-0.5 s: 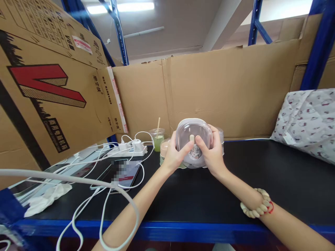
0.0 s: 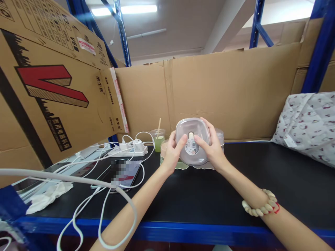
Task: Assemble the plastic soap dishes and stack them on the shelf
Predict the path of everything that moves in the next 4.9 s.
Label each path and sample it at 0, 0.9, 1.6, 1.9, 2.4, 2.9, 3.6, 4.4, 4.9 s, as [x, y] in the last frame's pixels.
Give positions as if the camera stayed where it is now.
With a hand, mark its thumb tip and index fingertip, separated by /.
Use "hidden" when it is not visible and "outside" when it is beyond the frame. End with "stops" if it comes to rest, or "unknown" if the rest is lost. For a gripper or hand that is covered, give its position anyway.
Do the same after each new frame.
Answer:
translucent mauve lidded soap dish: [193, 142] [188, 140] [190, 130] [194, 133] [194, 136] [185, 125] [177, 137] stops
left hand: [189, 135]/[185, 132] [180, 131]/[181, 130] [189, 143]/[165, 116] [196, 154]/[181, 124] [192, 147]/[177, 124] [184, 137]/[166, 121] [176, 146]/[165, 133] [168, 135]/[169, 133] [162, 130]/[160, 132]
right hand: [194, 135]/[199, 119] [196, 132]/[191, 125] [204, 129]/[201, 123] [211, 124]/[202, 122] [210, 123]/[194, 129] [199, 133]/[209, 112] [209, 133]/[211, 128] [209, 140]/[212, 126] [213, 134]/[219, 123]

